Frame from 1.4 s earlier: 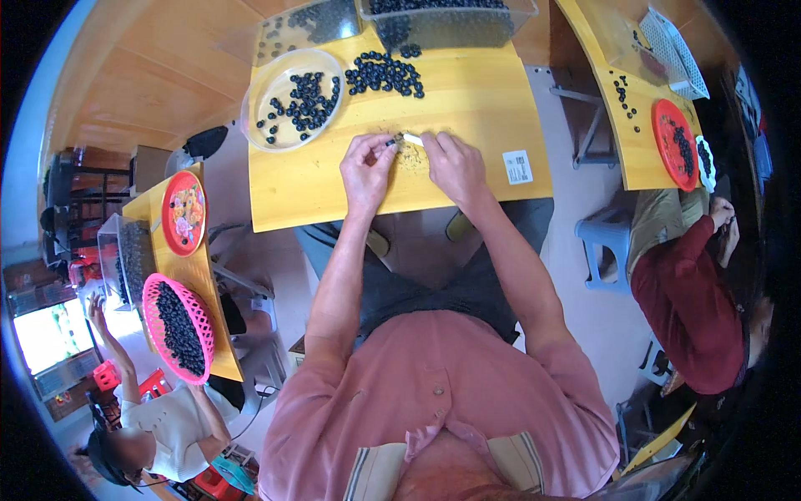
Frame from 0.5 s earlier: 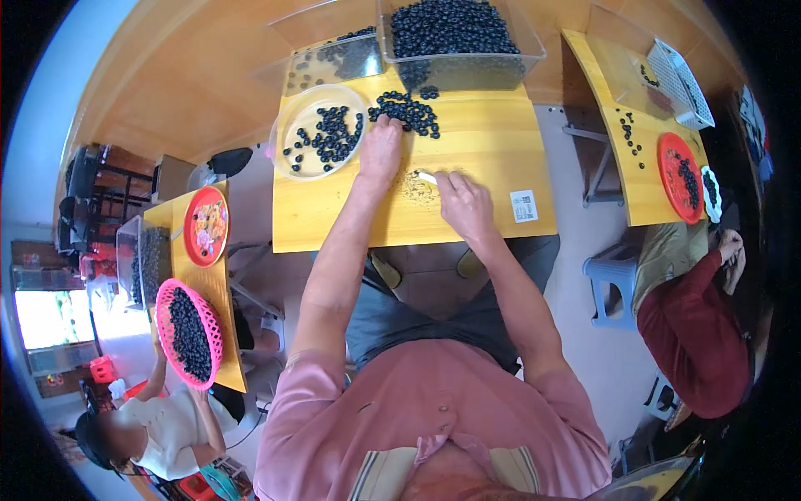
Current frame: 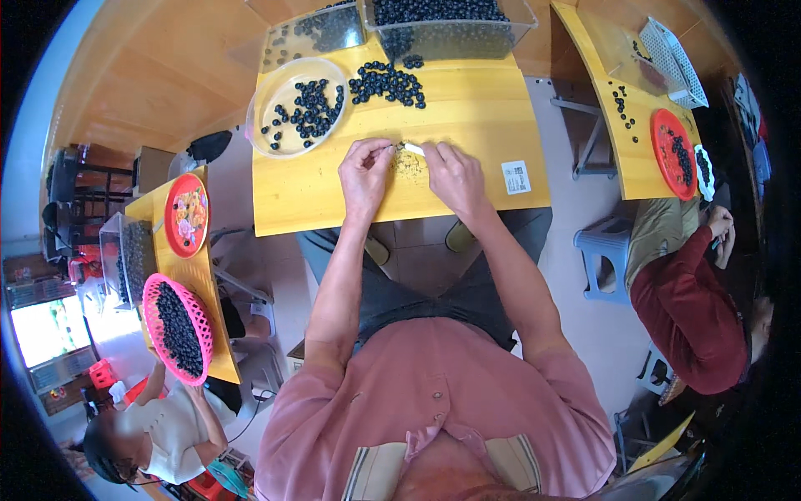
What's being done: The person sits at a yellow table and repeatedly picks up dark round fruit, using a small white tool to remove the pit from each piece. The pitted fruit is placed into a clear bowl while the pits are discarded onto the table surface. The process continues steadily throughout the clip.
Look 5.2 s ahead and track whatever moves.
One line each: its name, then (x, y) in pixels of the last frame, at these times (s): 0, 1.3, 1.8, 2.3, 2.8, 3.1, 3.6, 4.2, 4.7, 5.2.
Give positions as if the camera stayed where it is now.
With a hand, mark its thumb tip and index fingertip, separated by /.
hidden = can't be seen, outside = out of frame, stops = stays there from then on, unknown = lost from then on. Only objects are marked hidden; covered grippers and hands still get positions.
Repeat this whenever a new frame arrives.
dark round fruit: hidden hidden hidden hidden hidden (387, 100) (371, 131) (389, 151) stops
left hand: (389, 149)/(386, 142) (398, 160)/(384, 141) (397, 160)/(386, 142) (392, 159)/(385, 148) (350, 104)/(348, 92) (390, 104)/(387, 96) (372, 134)/(368, 129) (390, 157)/(384, 145) stops

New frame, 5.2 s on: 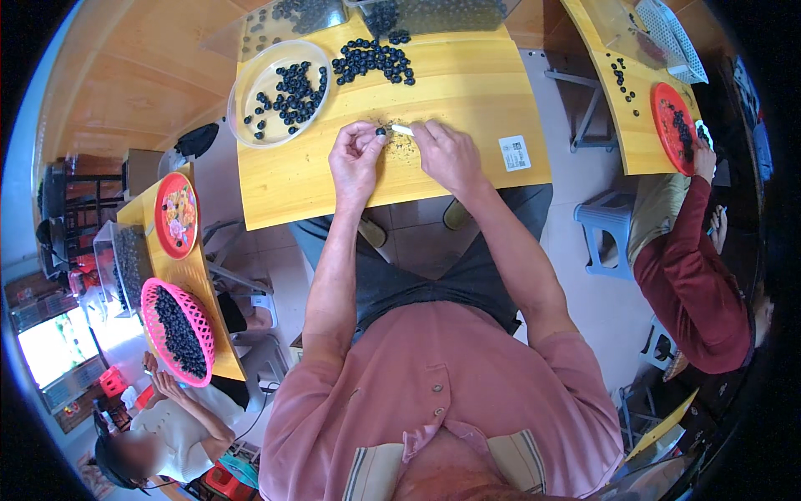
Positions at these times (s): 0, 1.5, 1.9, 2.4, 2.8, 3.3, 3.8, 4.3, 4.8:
small white tool: (402, 129) (398, 135) (398, 136) (405, 129) (406, 129) (442, 112) (441, 117) (445, 117) (419, 125)
dark round fruit: (380, 132) (385, 133) (385, 134) (385, 133) (355, 126) hidden hidden hidden hidden
dark round fruit: hidden hidden hidden hidden hidden (410, 80) (412, 96) (403, 92) (386, 130)
left hand: (382, 137)/(371, 122) (387, 138)/(378, 124) (388, 138)/(379, 122) (388, 138)/(375, 120) (350, 130)/(346, 122) (402, 92)/(401, 77) (412, 99)/(408, 84) (402, 97)/(399, 84) (390, 136)/(380, 122)
right hand: (421, 139)/(417, 129) (422, 144)/(413, 132) (420, 145)/(415, 136) (425, 139)/(417, 128) (428, 138)/(420, 129) (450, 125)/(450, 112) (448, 130)/(451, 118) (450, 129)/(450, 116) (431, 138)/(429, 123)

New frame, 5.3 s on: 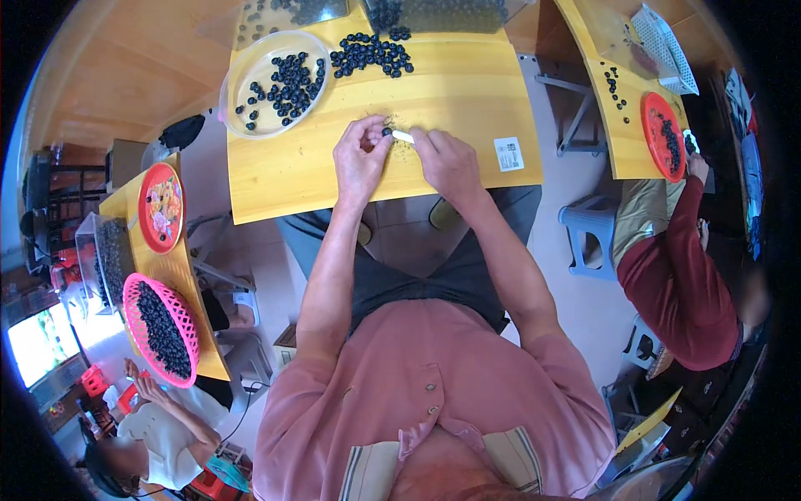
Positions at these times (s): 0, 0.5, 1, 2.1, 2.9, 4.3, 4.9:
dark round fruit: (387, 132) (385, 133) (348, 123) hidden hidden hidden hidden
dark round fruit: hidden hidden hidden hidden (406, 64) (375, 136) (383, 136)
left hand: (390, 138)/(382, 119) (389, 138)/(377, 119) (346, 126)/(344, 116) (410, 68)/(403, 45) (407, 69)/(400, 58) (383, 141)/(380, 129) (388, 142)/(378, 124)

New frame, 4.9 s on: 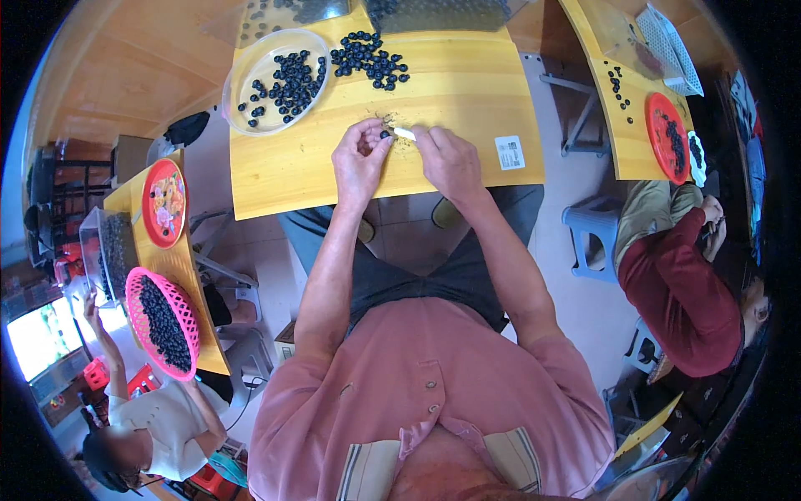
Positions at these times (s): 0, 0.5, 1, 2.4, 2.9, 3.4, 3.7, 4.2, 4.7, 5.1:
dark round fruit: hidden hidden hidden hidden hidden hidden hidden hidden (368, 85) (375, 120)
left hand: (389, 139)/(380, 122) (390, 141)/(381, 121) (386, 141)/(376, 121) (381, 138)/(378, 125) (388, 140)/(379, 123) (387, 140)/(376, 121) (373, 138)/(366, 127) (361, 94)/(362, 80) (376, 90)/(368, 80) (377, 126)/(373, 115)

